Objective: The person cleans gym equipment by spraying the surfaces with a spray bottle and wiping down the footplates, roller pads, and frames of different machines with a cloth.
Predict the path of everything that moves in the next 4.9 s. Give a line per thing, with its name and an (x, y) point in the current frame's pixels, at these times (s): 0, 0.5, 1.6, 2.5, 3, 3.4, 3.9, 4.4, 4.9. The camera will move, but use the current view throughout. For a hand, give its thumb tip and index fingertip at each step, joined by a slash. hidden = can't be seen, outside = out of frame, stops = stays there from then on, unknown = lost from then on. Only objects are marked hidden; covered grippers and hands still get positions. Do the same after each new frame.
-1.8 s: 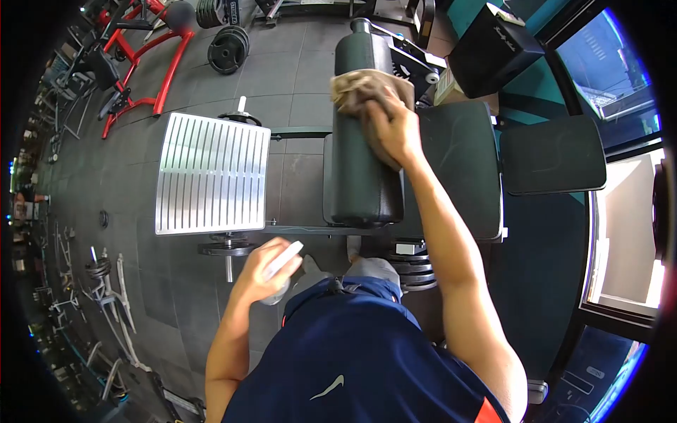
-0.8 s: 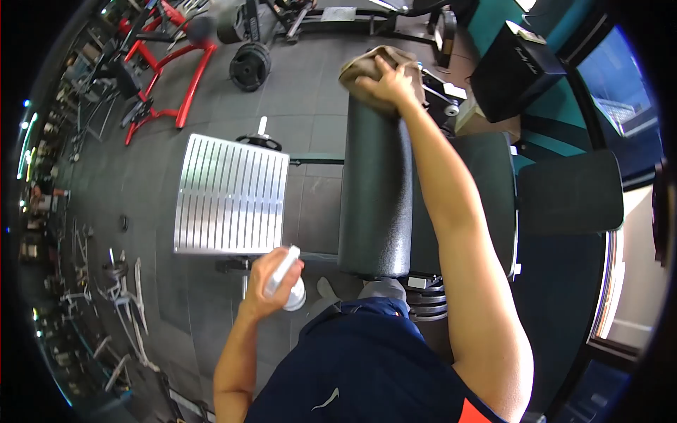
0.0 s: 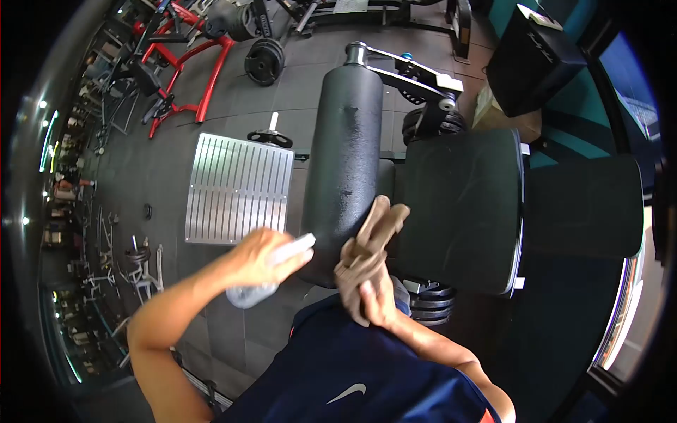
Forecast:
brown cleaning cloth: (368, 254) (344, 66) (320, 106) (333, 55) (382, 249) (340, 213) (340, 148) (355, 62) (383, 213)
clear spray bottle with white trigger: (264, 277) (256, 328) (213, 327) (237, 321) (287, 293) (279, 292) (236, 211) (256, 284) (242, 312)
left hand: (305, 256)/(291, 256) (253, 306)/(257, 311) (212, 315)/(217, 318) (236, 306)/(240, 310) (292, 285)/(295, 257) (281, 279)/(284, 273) (233, 185)/(236, 187) (252, 265)/(255, 263) (236, 293)/(239, 291)
right hand: (360, 284)/(355, 257) (328, 71)/(336, 62) (317, 124)/(322, 105) (331, 77)/(349, 55) (364, 267)/(364, 244) (329, 258)/(321, 208) (321, 186)/(310, 150) (341, 83)/(351, 68) (359, 259)/(369, 212)

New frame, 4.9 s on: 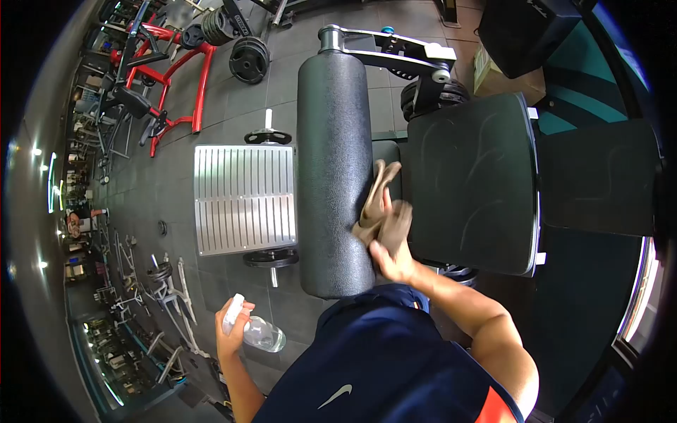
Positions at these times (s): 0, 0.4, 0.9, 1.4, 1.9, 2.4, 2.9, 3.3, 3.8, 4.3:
brown cleaning cloth: (382, 214) (323, 118) (348, 227) (335, 189) (334, 122) (344, 211) (325, 64) (404, 244) (370, 306) (355, 303)
clear spray bottle with white trigger: (255, 329) (262, 329) (257, 327) (260, 314) (263, 329) (265, 321) (261, 320) (257, 315) (248, 288) (312, 259)
left hand: (246, 311)/(250, 309) (248, 309)/(253, 307) (243, 305)/(246, 302) (249, 294)/(249, 288) (249, 306)/(252, 303) (253, 300)/(257, 299) (249, 298)/(253, 296) (251, 296)/(256, 295) (256, 284)/(257, 282) (316, 254)/(314, 257)
right hand: (362, 267)/(367, 214) (305, 153)/(304, 125) (352, 266)/(341, 227) (314, 235)/(306, 180) (327, 156)/(322, 124) (335, 253)/(335, 202) (314, 63)/(327, 40) (402, 246)/(392, 240) (395, 289)/(392, 272) (365, 293)/(366, 288)

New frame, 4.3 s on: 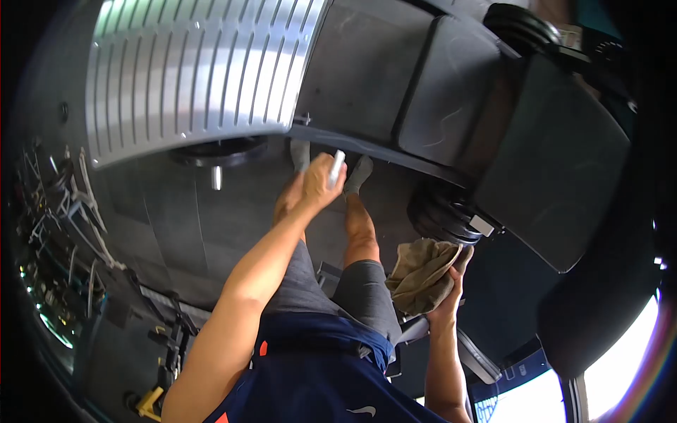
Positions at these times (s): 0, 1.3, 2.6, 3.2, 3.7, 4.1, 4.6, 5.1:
brown cleaning cloth: (425, 275) (320, 139) (278, 138) (243, 127) (255, 127) (318, 140) (354, 147) (397, 166)
clear spray bottle with white trigger: (333, 173) (318, 219) (282, 211) (265, 206) (275, 206) (275, 207) (280, 205) (295, 210)
left hand: (345, 167)/(338, 169) (327, 218)/(325, 215) (300, 228)/(307, 220) (284, 225)/(282, 215) (290, 226)/(289, 215) (292, 228)/(297, 218) (294, 227)/(299, 217) (304, 230)/(305, 215)
right hand: (454, 269)/(440, 252) (309, 152)/(319, 122) (281, 154)/(264, 142) (245, 134)/(222, 134) (261, 136)/(244, 131) (317, 151)/(305, 140) (343, 153)/(350, 136) (388, 167)/(393, 159)

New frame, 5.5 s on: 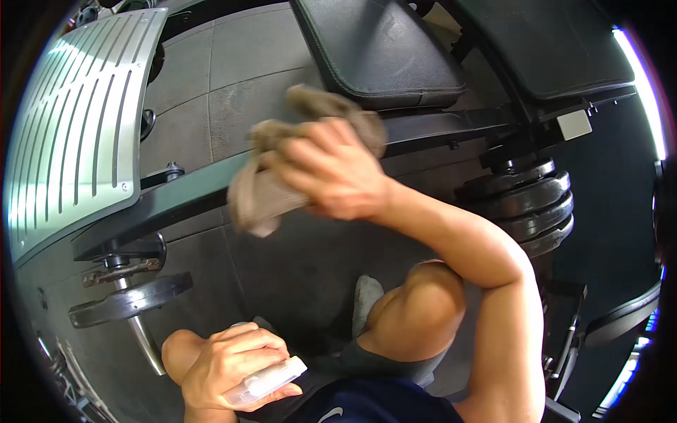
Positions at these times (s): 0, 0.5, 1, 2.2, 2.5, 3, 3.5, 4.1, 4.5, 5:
brown cleaning cloth: (299, 159) (493, 192) (439, 127) (472, 135) (361, 148) (408, 144) (237, 181) (273, 168) (191, 189) (191, 199)
clear spray bottle with white trigger: (257, 370) (250, 368) (265, 372) (307, 231) (188, 299) (221, 366) (210, 355) (195, 350) (205, 358) (211, 366)
left hand: (305, 390)/(285, 363) (305, 386)/(278, 350) (315, 391)/(288, 352) (362, 171)/(323, 189) (217, 271)/(201, 273) (261, 373)/(239, 347) (255, 373)/(236, 348) (230, 373)/(220, 352) (254, 385)/(238, 365) (248, 393)/(245, 371)
right hand: (308, 192)/(289, 164) (530, 171)/(504, 156) (435, 123)/(444, 96) (481, 122)/(488, 109) (343, 166)/(344, 132) (389, 159)/(393, 124) (252, 208)/(221, 178) (293, 198)/(247, 158) (204, 214)/(169, 183) (206, 232)/(181, 224)

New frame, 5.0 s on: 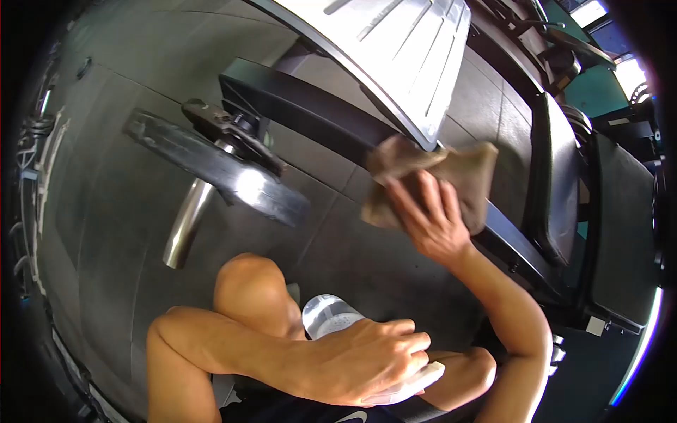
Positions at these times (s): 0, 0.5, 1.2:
brown cleaning cloth: (428, 185) (262, 98) (484, 227)
clear spray bottle with white trigger: (351, 341) (357, 338) (415, 358)
left hand: (409, 384)/(424, 363) (382, 382)/(390, 361) (407, 395)/(421, 380)
right hand: (408, 217)/(395, 190) (245, 122)/(228, 85) (471, 231)/(487, 203)

